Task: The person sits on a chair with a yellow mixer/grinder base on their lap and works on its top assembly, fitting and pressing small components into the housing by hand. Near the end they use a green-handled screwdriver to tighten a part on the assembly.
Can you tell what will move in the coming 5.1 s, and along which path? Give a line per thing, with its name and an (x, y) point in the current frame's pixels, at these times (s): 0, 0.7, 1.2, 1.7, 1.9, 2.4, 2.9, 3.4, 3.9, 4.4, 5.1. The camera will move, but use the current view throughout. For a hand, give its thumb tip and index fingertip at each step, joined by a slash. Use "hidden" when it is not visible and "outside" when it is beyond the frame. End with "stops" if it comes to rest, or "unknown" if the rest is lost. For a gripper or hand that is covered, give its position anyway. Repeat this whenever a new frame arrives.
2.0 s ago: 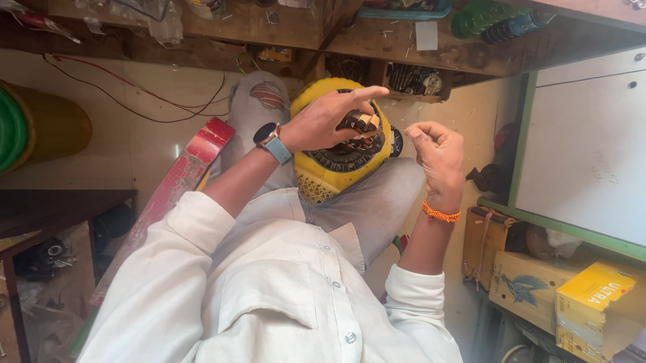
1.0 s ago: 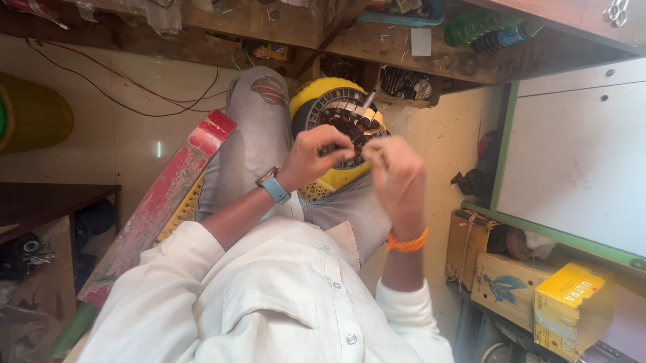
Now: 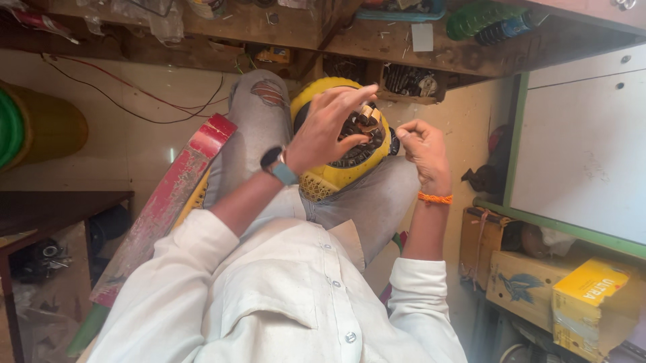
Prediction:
yellow base with motor assembly: (353, 133) (369, 124) (373, 113) (377, 122) (376, 123) (374, 124) (373, 123) (377, 111) (381, 119) (378, 121) (374, 122)
thin dark wire-guiding tool: hidden (380, 147) (396, 145) hidden hidden hidden (385, 149) hidden hidden hidden hidden
left hand: (364, 139)/(369, 84) (386, 115)/(403, 83) (378, 138)/(375, 132) (376, 114)/(372, 115) (373, 117)/(364, 116) (377, 119)/(408, 67) (380, 120)/(404, 84) (381, 145)/(381, 138) (378, 113)/(377, 114) (378, 118)/(373, 96) (386, 123)/(408, 60)
right hand: (398, 132)/(398, 132) (377, 142)/(376, 138) (386, 140)/(390, 136) (395, 81)/(395, 82) (396, 100)/(390, 97) (428, 111)/(426, 114) (375, 140)/(378, 139) (404, 137)/(404, 130) (395, 88)/(391, 92) (404, 100)/(405, 99) (417, 119)/(415, 119)

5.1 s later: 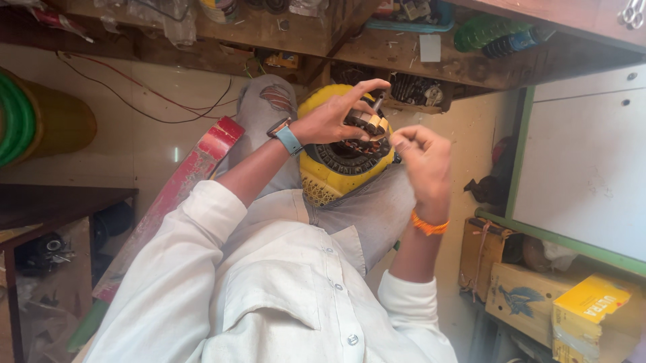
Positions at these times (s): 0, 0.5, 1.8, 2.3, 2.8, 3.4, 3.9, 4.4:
left hand: (366, 143)/(386, 84) (348, 156)/(365, 145) (367, 151)/(381, 103) (367, 142)/(386, 81) (354, 165)/(364, 161) (364, 136)/(361, 135) (371, 150)/(377, 114) (368, 142)/(389, 80)
right hand: (395, 141)/(394, 141) (348, 185)/(352, 180) (398, 135)/(398, 134) (378, 152)/(378, 150) (348, 183)/(350, 175) (379, 105)/(376, 104) (393, 132)/(392, 128) (386, 141)/(386, 138)

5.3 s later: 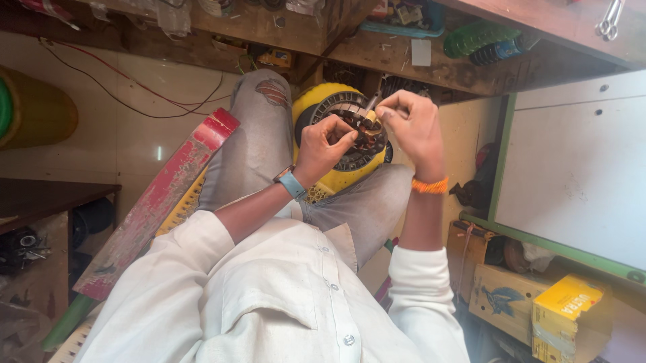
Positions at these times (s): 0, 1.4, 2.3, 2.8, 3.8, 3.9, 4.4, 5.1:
left hand: (355, 133)/(351, 135) (361, 138)/(378, 107) (355, 131)/(349, 135) (362, 136)/(376, 108) (353, 141)/(368, 125) (348, 148)/(359, 142) (343, 146)/(342, 139) (353, 141)/(360, 104)
right hand: (381, 111)/(382, 112) (354, 158)/(355, 154) (374, 100)/(375, 99) (383, 127)/(380, 127) (339, 160)/(341, 155) (340, 160)/(343, 153) (379, 130)/(383, 128) (377, 123)/(382, 122)

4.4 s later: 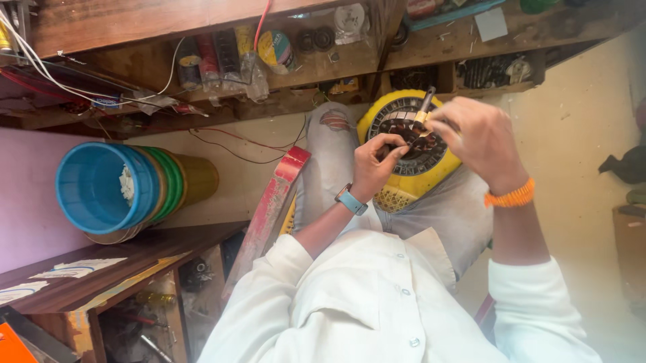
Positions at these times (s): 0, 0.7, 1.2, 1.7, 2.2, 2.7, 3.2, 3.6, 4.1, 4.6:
thin dark wire-guiding tool: hidden hidden hidden (410, 187) hidden hidden hidden (442, 154) (417, 168) hidden
left hand: (408, 149)/(405, 143) (415, 141)/(407, 107) (417, 143)/(424, 88) (413, 142)/(428, 109) (412, 138)/(415, 135) (413, 137)/(405, 139) (412, 139)/(426, 97) (418, 138)/(424, 85) (419, 139)/(435, 82) (415, 155)/(413, 151)
right hand: (434, 125)/(438, 121) (446, 116)/(452, 113) (446, 133)/(448, 132) (401, 179)/(402, 175) (423, 107)/(424, 106) (423, 105)/(423, 106) (468, 116)/(469, 119) (428, 146)/(433, 143) (407, 162)/(408, 159) (430, 149)/(432, 145)

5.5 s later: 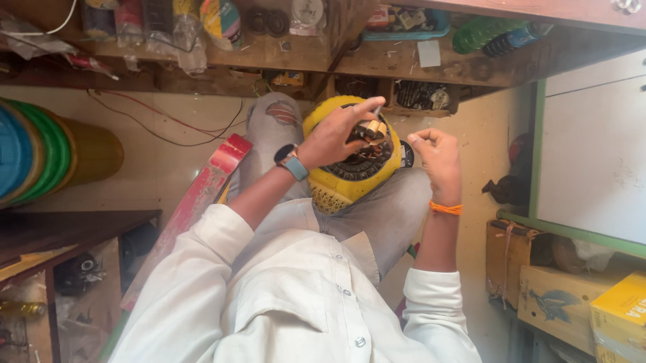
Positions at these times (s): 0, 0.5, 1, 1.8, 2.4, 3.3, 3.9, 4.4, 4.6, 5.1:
left hand: (367, 147)/(383, 99) (369, 147)/(387, 99) (363, 163)/(363, 156) (366, 148)/(376, 119) (371, 148)/(388, 88) (365, 142)/(360, 144) (364, 143)/(372, 117) (366, 142)/(383, 88) stops
right hand: (411, 136)/(409, 139) (367, 163)/(370, 158) (381, 148)/(383, 145) (393, 125)/(395, 125) (394, 144)/(394, 143) (390, 119)/(390, 117) (400, 140)/(400, 139) (394, 147)/(395, 146) (390, 151)/(392, 151) (389, 152)/(388, 156)

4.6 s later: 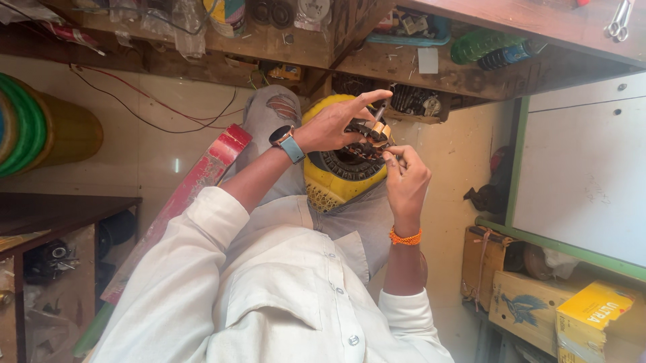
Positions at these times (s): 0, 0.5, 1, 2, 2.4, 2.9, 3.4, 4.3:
thin dark wire-guiding tool: (400, 162) (398, 167) (397, 145) (365, 193) hidden hidden hidden (368, 188)
left hand: (365, 142)/(387, 90) (364, 143)/(389, 91) (365, 144)/(389, 90) (363, 155)/(381, 147) (361, 147)/(359, 146) (362, 145)/(359, 141) (365, 148)/(387, 88) (356, 169)/(364, 163)
right hand: (387, 154)/(389, 153) (387, 154)/(384, 158) (396, 155)/(393, 157) (358, 184)/(358, 179) (395, 129)/(396, 129) (390, 117)/(392, 116) (415, 137)/(413, 137) (356, 183)/(360, 179)

